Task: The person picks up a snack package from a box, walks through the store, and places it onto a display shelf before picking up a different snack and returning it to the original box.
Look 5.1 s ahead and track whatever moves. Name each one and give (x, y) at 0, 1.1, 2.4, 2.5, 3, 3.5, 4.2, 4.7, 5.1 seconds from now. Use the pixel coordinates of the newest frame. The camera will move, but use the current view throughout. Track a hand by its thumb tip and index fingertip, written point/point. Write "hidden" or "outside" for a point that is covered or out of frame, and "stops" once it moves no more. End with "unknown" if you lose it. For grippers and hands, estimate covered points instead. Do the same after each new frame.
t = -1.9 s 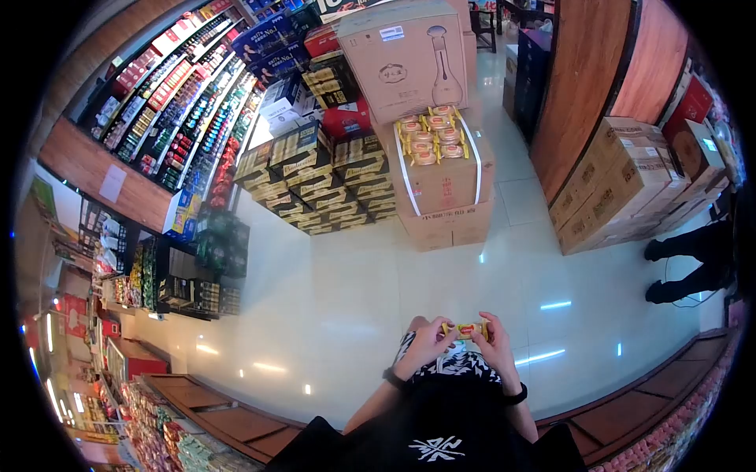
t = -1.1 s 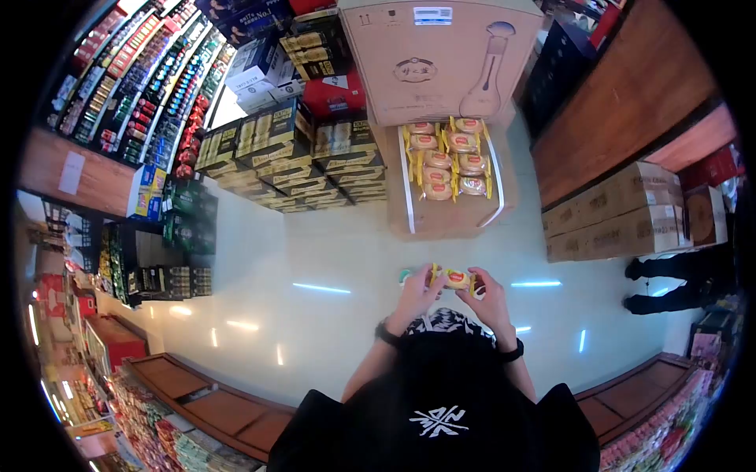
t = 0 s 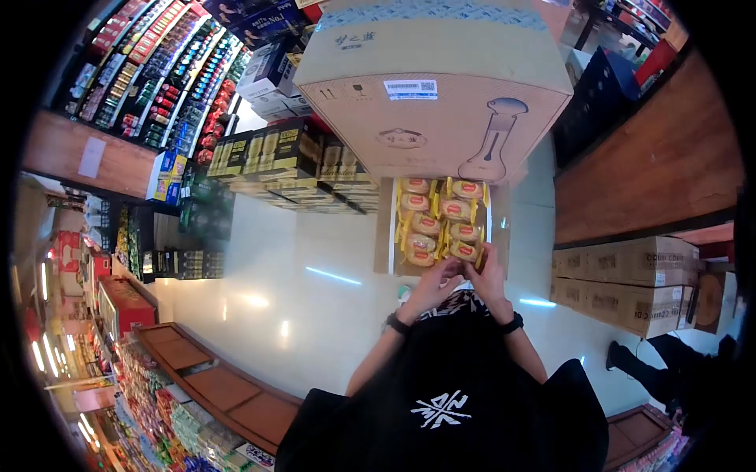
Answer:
left hand: (461, 278)/(458, 261) (457, 284)/(454, 263) (464, 322)/(467, 308) (461, 325)/(463, 310) (429, 362)/(433, 351) (381, 417)/(381, 411) (354, 461)/(349, 456) outside/(333, 468) (314, 470)/(312, 466)
right hand: (467, 263)/(481, 244) (465, 268)/(480, 242) (466, 324)/(460, 317) (463, 329)/(457, 321) (436, 364)/(431, 357) (386, 421)/(383, 414) (362, 465)/(354, 461) outside/(338, 469) outside/(314, 470)

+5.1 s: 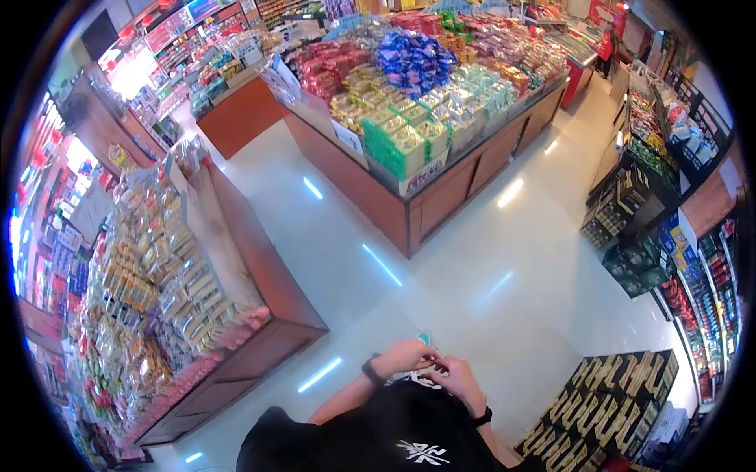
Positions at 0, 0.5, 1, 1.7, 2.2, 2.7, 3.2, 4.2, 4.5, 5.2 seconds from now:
yellow-wrapped cake pack with red label: hidden hidden hidden (350, 111) (350, 111) (350, 111) (350, 112) (330, 147) (333, 159) (354, 239)
left hand: (432, 364)/(436, 358) (426, 310)/(428, 305) (407, 275)/(410, 273) (333, 203)/(339, 199) (324, 157)/(327, 156) (333, 106)/(339, 114) (336, 106)/(337, 113) (324, 119)/(328, 125) (332, 130)/(333, 138) (359, 209)/(356, 217)
right hand: (427, 375)/(432, 365) (422, 318)/(426, 311) (400, 287)/(406, 280) (327, 208)/(333, 201) (325, 167)/(329, 161) (336, 112)/(343, 107) (341, 99)/(355, 95) (320, 129)/(327, 131) (320, 138)/(328, 140) (338, 224)/(352, 253)

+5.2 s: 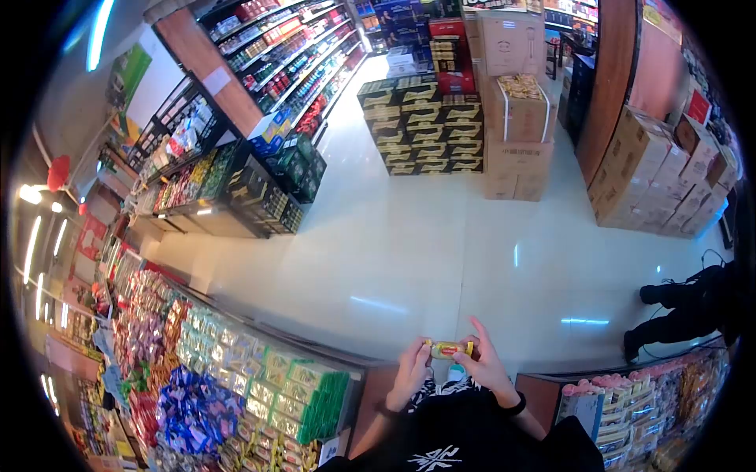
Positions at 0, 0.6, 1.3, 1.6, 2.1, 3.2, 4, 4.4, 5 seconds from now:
yellow-wrapped cake pack with red label: (449, 350) (473, 296) (490, 208) (490, 213) (504, 196) (539, 137) (524, 100) (530, 90) (533, 92)
left hand: (426, 344)/(433, 346) (452, 277)/(460, 285) (471, 195)/(472, 200) (474, 191)/(475, 196) (493, 173)/(491, 179) (529, 123)/(529, 127) (513, 91)/(515, 94) (522, 85)/(519, 86) (530, 85)/(523, 83)
right hand: (454, 355)/(470, 319) (479, 294)/(495, 267) (494, 198)/(500, 186) (494, 206)/(495, 202) (504, 188)/(502, 183) (548, 131)/(548, 134) (532, 93)/(530, 96) (537, 88)/(535, 91) (536, 87)/(538, 89)

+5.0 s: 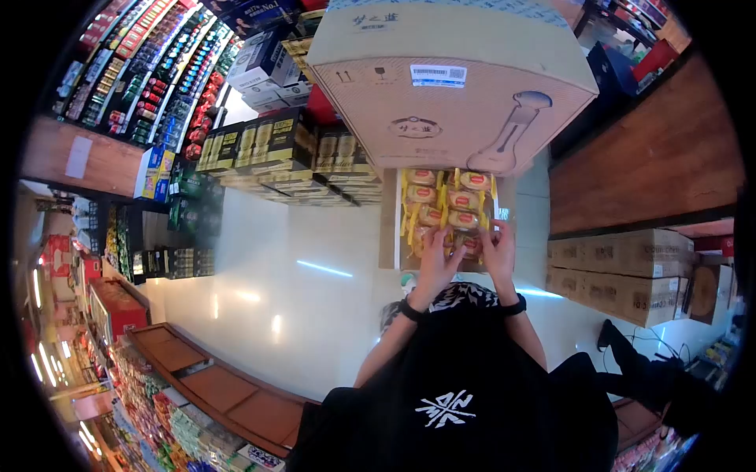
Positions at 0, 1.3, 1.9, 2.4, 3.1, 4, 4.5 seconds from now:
yellow-wrapped cake pack with red label: (468, 244) (459, 263) (459, 263) hidden hidden hidden hidden
left hand: (463, 248)/(450, 229) (406, 349)/(402, 339) (348, 420)/(344, 412) (341, 460)/(335, 456) outside outside outside
right hand: (481, 230)/(488, 223) (416, 346)/(406, 338) (363, 410)/(354, 402) (350, 452)/(344, 448) (340, 470)/(335, 468) outside outside

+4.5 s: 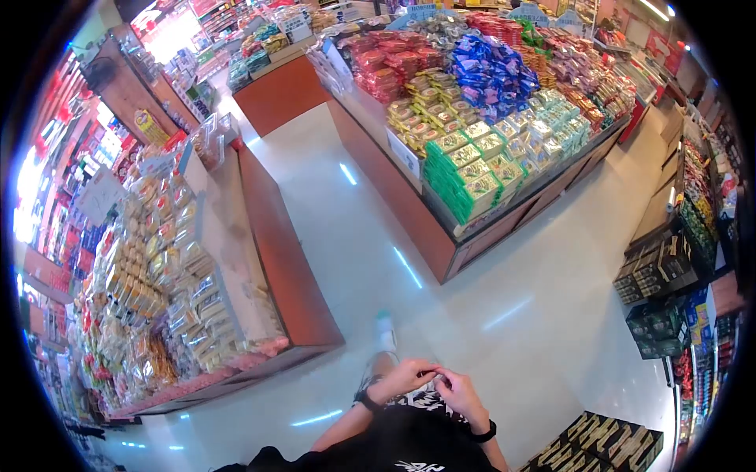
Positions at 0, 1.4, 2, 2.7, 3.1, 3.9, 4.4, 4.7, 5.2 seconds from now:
yellow-wrapped cake pack with red label: hidden hidden (421, 129) (421, 129) (421, 129) (421, 129) (421, 129) (416, 134) (389, 139)
left hand: (436, 376)/(440, 367) (349, 269)/(355, 261) (360, 242)/(366, 236) (383, 223)/(388, 220) (397, 206)/(403, 204) (414, 133)/(417, 147) (411, 137)/(413, 149) (404, 144)/(407, 152) (374, 135)/(372, 141)
right hand: (437, 381)/(436, 370) (354, 277)/(356, 268) (362, 252)/(364, 246) (382, 228)/(385, 225) (395, 215)/(398, 209) (411, 135)/(421, 128) (406, 131)/(423, 126) (404, 132)/(422, 129) (394, 141)/(413, 141)

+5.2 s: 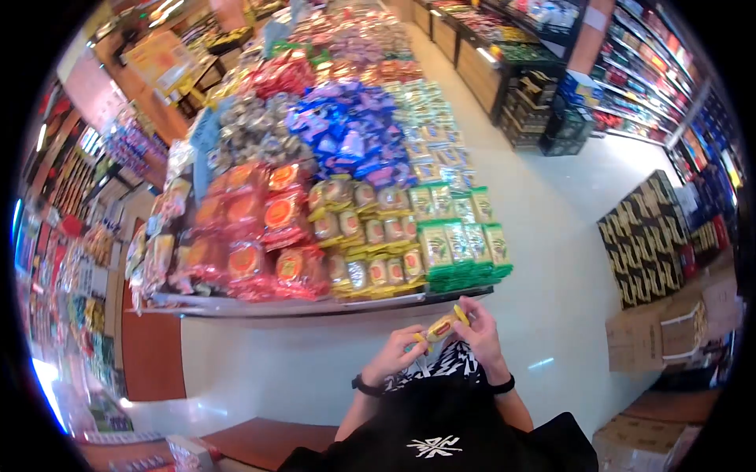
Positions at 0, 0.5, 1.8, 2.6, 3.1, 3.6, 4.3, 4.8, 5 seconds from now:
yellow-wrapped cake pack with red label: (442, 328) (514, 331) (629, 369) (660, 358) (669, 357) (675, 356) (684, 362) (698, 347) (700, 337)
left hand: (427, 345)/(427, 348) (502, 333)/(498, 335) (634, 359)/(625, 357) (660, 352)/(653, 354) (671, 348)/(664, 353) (681, 347)/(675, 353) (688, 354)/(683, 360) (702, 340)/(698, 345) (700, 330)/(695, 333)
right hand: (454, 324)/(461, 299) (527, 341)/(534, 330) (627, 375)/(627, 371) (660, 364)/(659, 364) (669, 361)/(669, 362) (673, 361)/(672, 359) (681, 377)/(680, 376) (696, 350)/(698, 346) (699, 340)/(701, 339)

